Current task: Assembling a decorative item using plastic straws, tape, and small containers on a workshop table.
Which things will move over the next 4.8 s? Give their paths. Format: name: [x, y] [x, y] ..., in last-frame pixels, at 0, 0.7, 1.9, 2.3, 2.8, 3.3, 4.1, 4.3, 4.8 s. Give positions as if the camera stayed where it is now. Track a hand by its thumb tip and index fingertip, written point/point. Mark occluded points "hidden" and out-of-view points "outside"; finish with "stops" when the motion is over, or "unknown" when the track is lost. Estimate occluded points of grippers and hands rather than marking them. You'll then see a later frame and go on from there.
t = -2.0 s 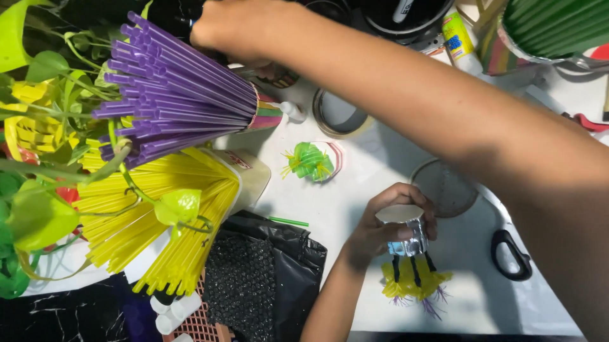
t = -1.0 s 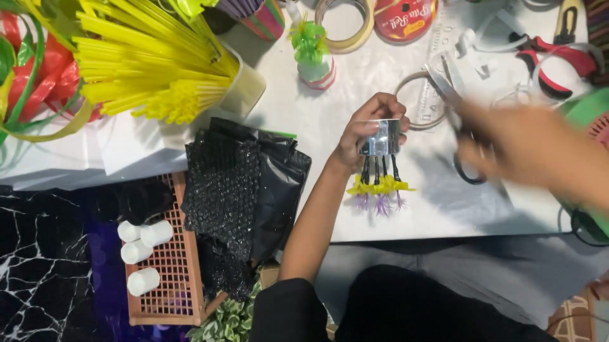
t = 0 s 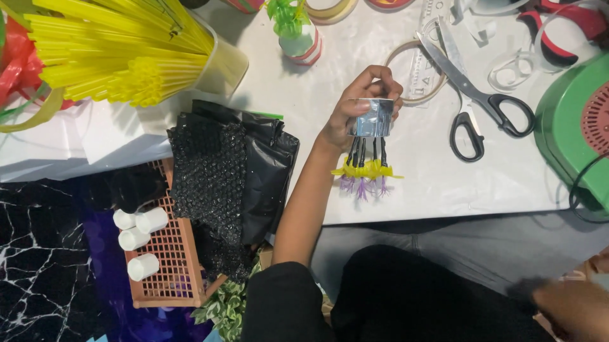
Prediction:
silver pot with yellow and purple straw flowers: [367, 143] [377, 144] [374, 106] [390, 49] [377, 44] [379, 42] [401, 48] stops
left hand: [368, 107]/[392, 80] [383, 108]/[391, 83] [359, 64]/[394, 57] [389, 98]/[372, 56] [380, 77]/[372, 53] [394, 82]/[380, 64] [404, 94]/[377, 51] [407, 92]/[376, 52] [406, 87]/[363, 53]
right hand: [599, 298]/[592, 296] [397, 103]/[396, 101] [394, 132]/[387, 73] [400, 85]/[427, 37] [419, 71]/[409, 41] [409, 75]/[406, 40] [415, 80]/[403, 77] [422, 83]/[409, 88] [388, 99]/[406, 52]

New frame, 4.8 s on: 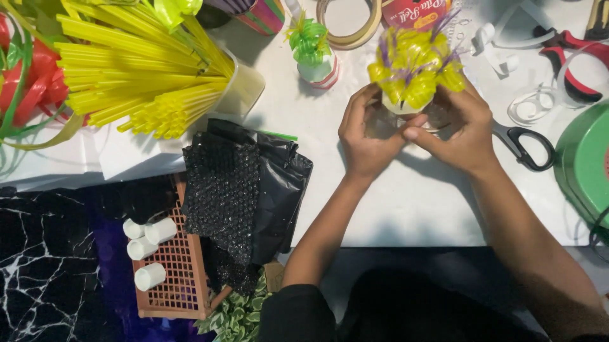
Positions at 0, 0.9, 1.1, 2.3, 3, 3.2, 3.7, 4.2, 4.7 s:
right hand: [401, 130]/[422, 85] [404, 115]/[423, 94] [404, 118]/[425, 95] [407, 118]/[427, 89] [409, 117]/[425, 81] [412, 115]/[426, 77] stops

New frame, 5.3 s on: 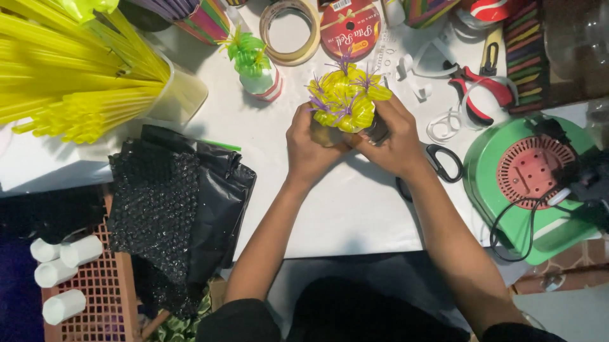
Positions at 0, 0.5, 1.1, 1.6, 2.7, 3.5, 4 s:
silver pot with yellow and purple straw flowers: [348, 105] [355, 107] [352, 99] [348, 113] [340, 89] [365, 73] [366, 76]
red pot with green straw flowers: [255, 66] [255, 66] [255, 66] [255, 66] [255, 66] [301, 95] [289, 92]
left hand: [355, 139]/[326, 107] [356, 134]/[328, 104] [351, 129]/[318, 99] [343, 126]/[317, 96] [291, 119]/[272, 104] [288, 118]/[310, 89] [302, 114]/[304, 87]
right hand: [346, 132]/[359, 95] [343, 135]/[360, 110] [353, 129]/[365, 100] [332, 121]/[345, 94] [335, 99]/[337, 82] [386, 80]/[360, 86] [393, 82]/[383, 113]

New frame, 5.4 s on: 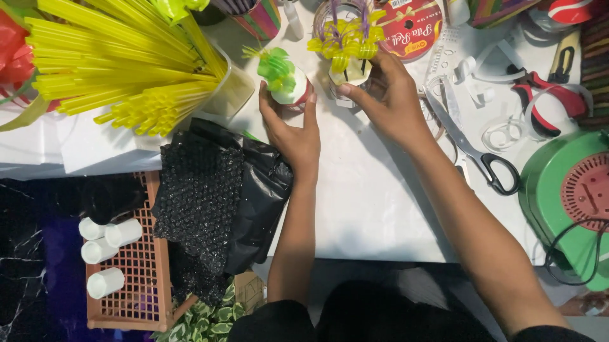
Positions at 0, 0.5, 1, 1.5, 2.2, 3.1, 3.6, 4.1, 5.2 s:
silver pot with yellow and purple straw flowers: [349, 57] [325, 65] [319, 62] [313, 59] stops
left hand: [311, 97]/[262, 85] [306, 96]/[260, 88] [304, 100]/[258, 88] [300, 101]/[258, 91] [310, 103]/[254, 87] [313, 101]/[250, 92] [309, 103]/[250, 94] [301, 105]/[251, 92] [307, 104]/[255, 92]
right hand: [343, 88]/[355, 53] [326, 96]/[341, 62] [321, 94]/[338, 54] [318, 91]/[332, 55] [377, 119]/[375, 97] [406, 113]/[406, 107] [414, 108]/[415, 103] [414, 107]/[413, 103] [505, 169]/[523, 169]

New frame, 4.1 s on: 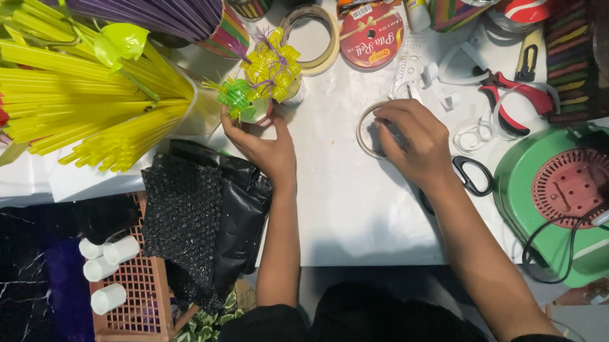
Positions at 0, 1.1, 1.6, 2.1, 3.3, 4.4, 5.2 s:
black-handled scissors: [450, 160] [450, 160] [450, 160] [450, 160] [437, 120] [443, 110] [443, 110]
thin white tape roll: [384, 131] [384, 131] [384, 131] [384, 131] [370, 119] [400, 123] [386, 102]
left hand: [276, 118]/[224, 110] [282, 116]/[227, 110] [282, 116]/[223, 109] [285, 123]/[220, 114] [370, 144]/[369, 140] [384, 156]/[387, 152] [393, 133]/[396, 124]
right hand: [377, 116]/[375, 113] [457, 179]/[472, 179] unknown

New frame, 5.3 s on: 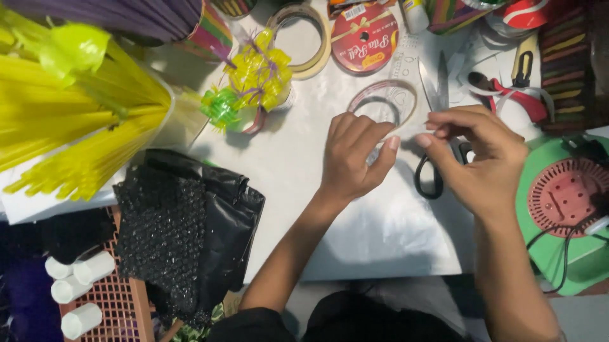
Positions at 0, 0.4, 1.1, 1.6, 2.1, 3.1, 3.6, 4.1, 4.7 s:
thin white tape roll: [383, 110] [373, 117] [373, 125] [380, 138] [376, 131] [358, 123] [375, 132] [394, 128] [392, 129]
left hand: [392, 136]/[393, 131] [392, 137]/[383, 139] [392, 146]/[379, 155] [397, 170]/[383, 170] [400, 163]/[386, 159] [385, 149]/[371, 151] [402, 160]/[381, 163] [402, 164]/[400, 160] [401, 165]/[398, 162]
right hand: [422, 130]/[433, 118] [411, 125]/[418, 126] [409, 133]/[414, 131] [414, 157]/[428, 132] [407, 164]/[419, 135] [490, 198]/[480, 190] [471, 119]/[436, 112] [408, 163]/[410, 152] [415, 155]/[410, 150]

